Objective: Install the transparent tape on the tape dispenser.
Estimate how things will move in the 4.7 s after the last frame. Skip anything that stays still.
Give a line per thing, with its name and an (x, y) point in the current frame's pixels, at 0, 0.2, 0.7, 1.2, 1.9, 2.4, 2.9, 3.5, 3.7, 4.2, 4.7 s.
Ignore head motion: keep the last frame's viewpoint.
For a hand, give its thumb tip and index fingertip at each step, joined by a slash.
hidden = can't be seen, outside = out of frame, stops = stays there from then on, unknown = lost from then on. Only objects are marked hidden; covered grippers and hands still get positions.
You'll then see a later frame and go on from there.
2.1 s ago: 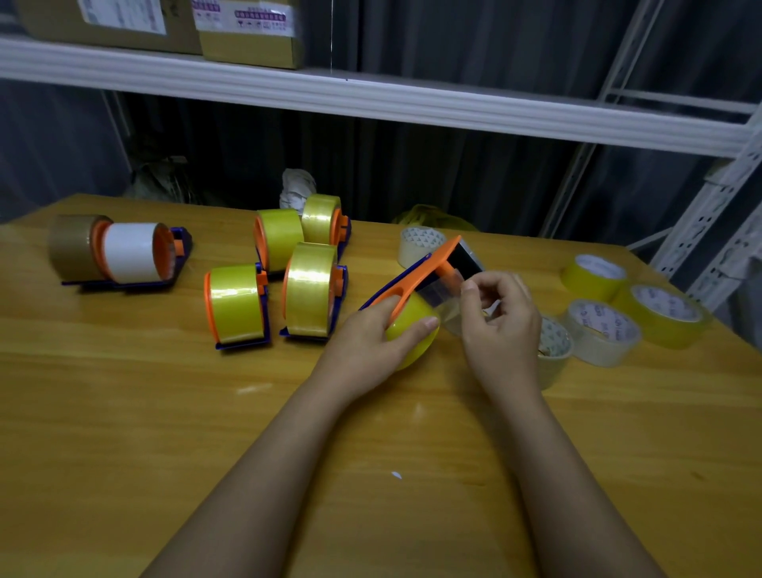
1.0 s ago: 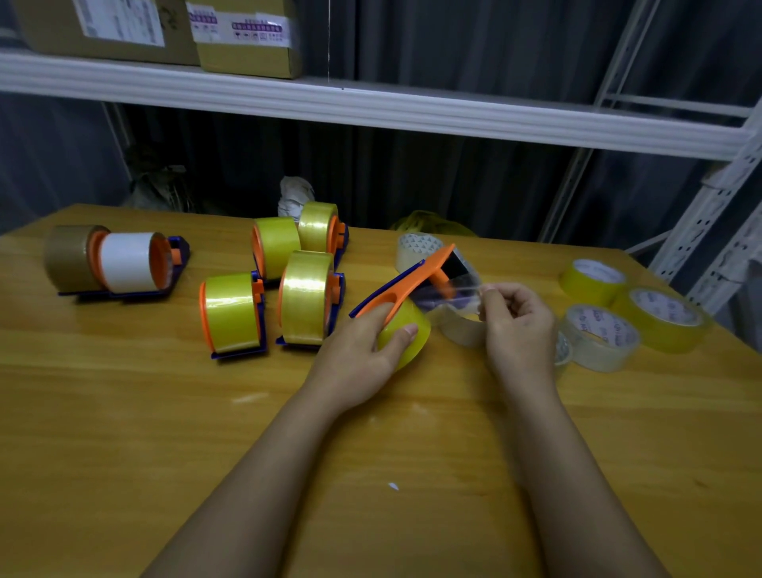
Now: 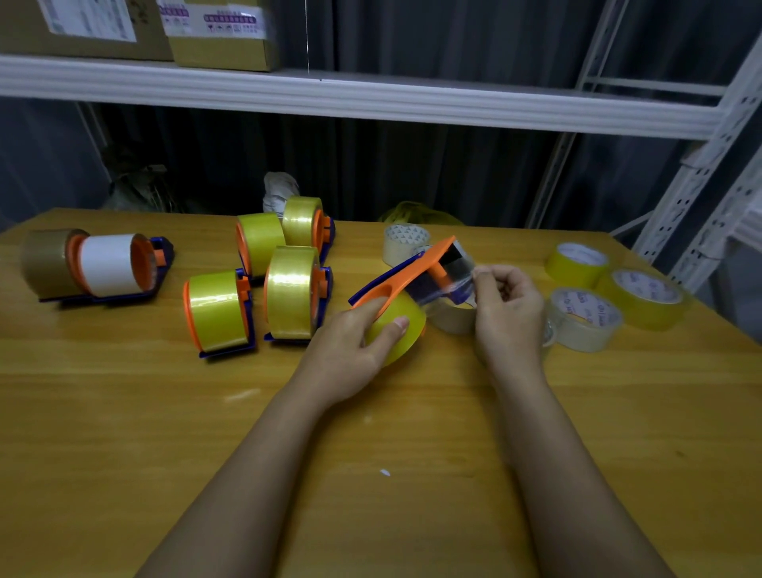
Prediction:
left hand: (408, 316)/(407, 313) (404, 321)/(404, 322) (406, 314)/(404, 314) (407, 321)/(410, 308) (394, 306)/(400, 300) (405, 305)/(399, 302) (388, 304)/(393, 307) (389, 295)/(387, 288) (388, 296)/(393, 304) (382, 291)/(390, 304) (383, 291)/(389, 302)
right hand: (481, 265)/(473, 270) (480, 264)/(473, 266) (481, 263)/(476, 266) (503, 263)/(493, 267) (507, 263)/(495, 269) (500, 259)/(487, 264) (504, 257)/(493, 259) (503, 254)/(492, 257) (498, 254)/(488, 254) (523, 252)/(519, 245) (474, 259)/(466, 254)

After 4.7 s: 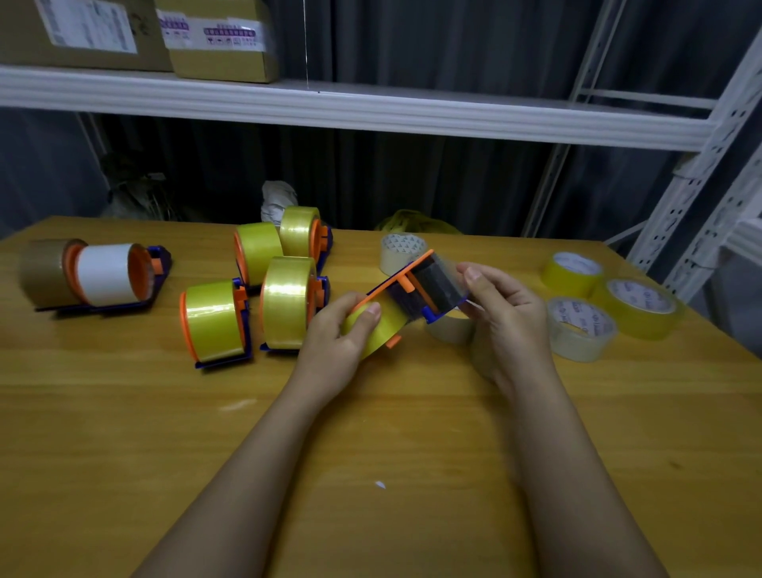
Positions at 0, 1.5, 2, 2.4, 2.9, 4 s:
tape dispenser with yellow tape: (396, 304) (399, 307) (398, 307) (399, 307) (402, 309) (411, 313)
left hand: (378, 302)/(384, 313) (379, 305)/(385, 312) (379, 306)/(383, 313) (380, 307)/(383, 314) (384, 309)/(388, 316) (390, 311)/(396, 322)

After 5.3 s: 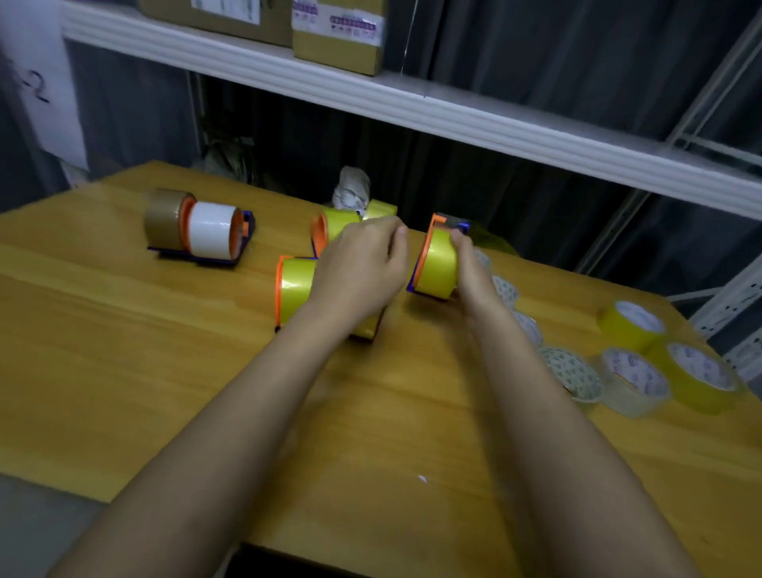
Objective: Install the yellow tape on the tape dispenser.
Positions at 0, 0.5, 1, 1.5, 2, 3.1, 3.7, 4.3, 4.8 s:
tape dispenser with yellow tape: (437, 259) (411, 252) (404, 241) (411, 235) stops
tape dispenser with yellow tape: (296, 291) (296, 291) (296, 291) (296, 291) (302, 294) (327, 289) stops
tape dispenser with large pale yellow tape: (369, 324) (369, 324) (369, 324) (369, 324) (355, 298) (374, 308) stops
orange and blue tape dispenser: (239, 236) (239, 236) (239, 236) (239, 236) (239, 236) (239, 236) (250, 236) (260, 236) (323, 156)
white tape roll: (212, 230) (212, 230) (212, 230) (212, 230) (212, 230) (212, 230) (219, 219) (232, 228) (280, 156)
left hand: (402, 218)/(398, 236) (348, 233)/(313, 219) (315, 214)/(318, 214) (326, 211)/(299, 218) (329, 281)/(302, 260) (257, 219)/(241, 201) (234, 231)/(207, 212) (252, 235)/(210, 212) (271, 159)/(249, 121)
right hand: (447, 227)/(432, 249) (429, 213)/(432, 249) (422, 203)/(421, 242) (389, 211)/(399, 216) (324, 306)/(368, 245) (342, 241)/(352, 215) (314, 243)/(317, 230) (331, 246)/(330, 237) (354, 220)/(356, 195)

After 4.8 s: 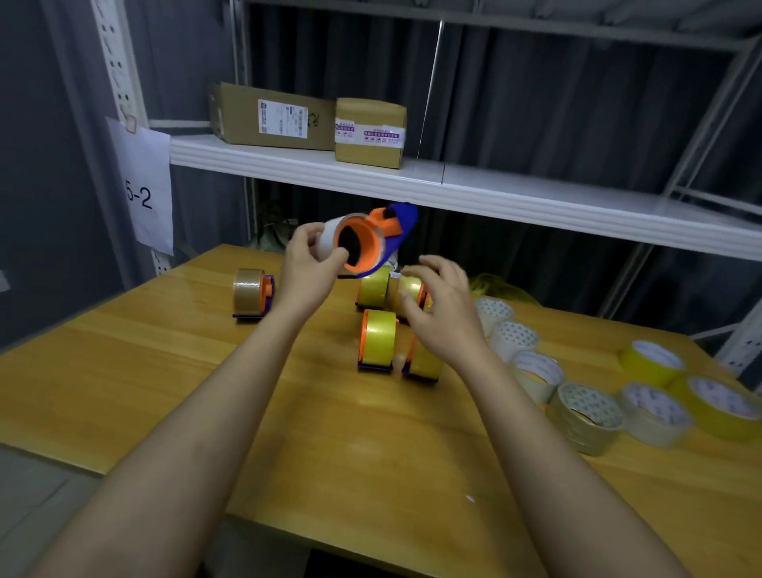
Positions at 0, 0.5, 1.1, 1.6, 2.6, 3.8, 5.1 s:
orange and blue tape dispenser: (373, 240) (476, 381) (480, 417) (474, 417) (469, 416) (474, 421) (500, 439)
white tape roll: (345, 244) (461, 354) (464, 389) (452, 390) (453, 388) (460, 396) (514, 383)
left hand: (342, 248)/(325, 223) (445, 335)/(465, 314) (466, 375)/(461, 341) (449, 369)/(448, 341) (437, 366)/(442, 341) (443, 376)/(444, 350) (477, 340)/(496, 349)
right hand: (404, 287)/(403, 269) (469, 338)/(455, 321) (476, 378)/(471, 361) (475, 399)/(472, 362) (466, 397)/(471, 360) (472, 388)/(471, 364) (480, 393)/(515, 342)

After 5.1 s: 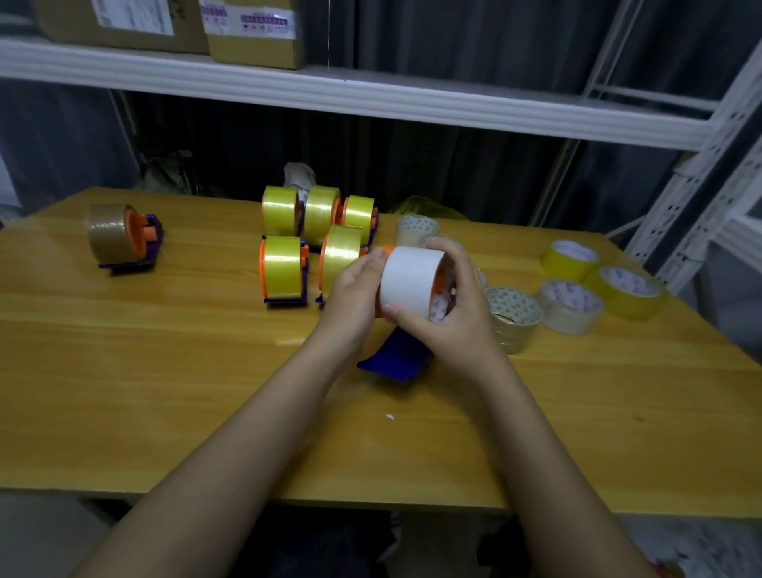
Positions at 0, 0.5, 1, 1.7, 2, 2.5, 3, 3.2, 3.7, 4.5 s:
orange and blue tape dispenser: (395, 346) (451, 288) (479, 176) (370, 198) (404, 175) (413, 164) (410, 168) (411, 170) (415, 162) (434, 179)
white tape roll: (414, 282) (477, 224) (494, 223) (498, 202) (501, 202) (466, 226) (471, 229) stops
clear tape roll with dotted core: (477, 280) (477, 280) (477, 280) (477, 280) (477, 280) (477, 280) (477, 280) (441, 229) (437, 250) (437, 250)
left hand: (381, 246)/(404, 255) (441, 173)/(465, 203) (499, 188)/(503, 209) (320, 128)/(355, 168) (372, 107)/(393, 145) (394, 106)/(402, 143) (392, 116)/(398, 152) (391, 116)/(398, 151) (391, 109)/(401, 147) (410, 123)/(421, 162)
right hand: (386, 304)/(423, 243) (448, 244)/(497, 184) (535, 153)/(460, 189) (517, 158)/(508, 162) (500, 163)/(527, 168) (445, 211)/(472, 196) (445, 239)/(432, 214) (429, 247)/(432, 230) (448, 230)/(461, 218) (491, 321)/(490, 271)

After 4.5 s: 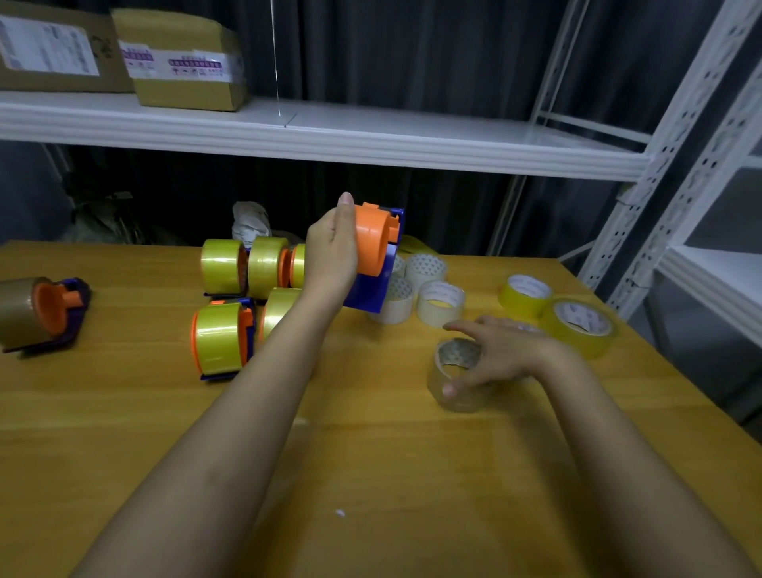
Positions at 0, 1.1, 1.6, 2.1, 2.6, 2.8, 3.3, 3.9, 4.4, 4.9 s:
orange and blue tape dispenser: (373, 248) (443, 258) (427, 250) (375, 254) (320, 364) (313, 441) (300, 444) (317, 426) (327, 421) (316, 428)
yellow tape roll: (525, 296) (520, 293) (493, 287) (437, 225) (380, 337) (357, 392) (338, 417) (324, 404) (339, 385) (323, 390)
brownish clear tape roll: (460, 374) (403, 349) stops
left hand: (342, 192)/(358, 231) (422, 206)/(434, 243) (410, 201)/(422, 237) (339, 193)/(366, 235) (286, 289)/(334, 326) (300, 362)/(342, 376) (335, 413)/(338, 411) (302, 343)/(302, 373) (258, 362)/(307, 368) (315, 361)/(319, 379)
right hand: (444, 387)/(444, 325) (513, 301)/(516, 287) (510, 291)/(504, 286) (447, 224)/(451, 211) (349, 363)/(367, 321) (326, 434)/(368, 373) (302, 451)/(325, 389) (358, 352)/(318, 365) (383, 346)/(339, 359) (322, 373)/(313, 364)

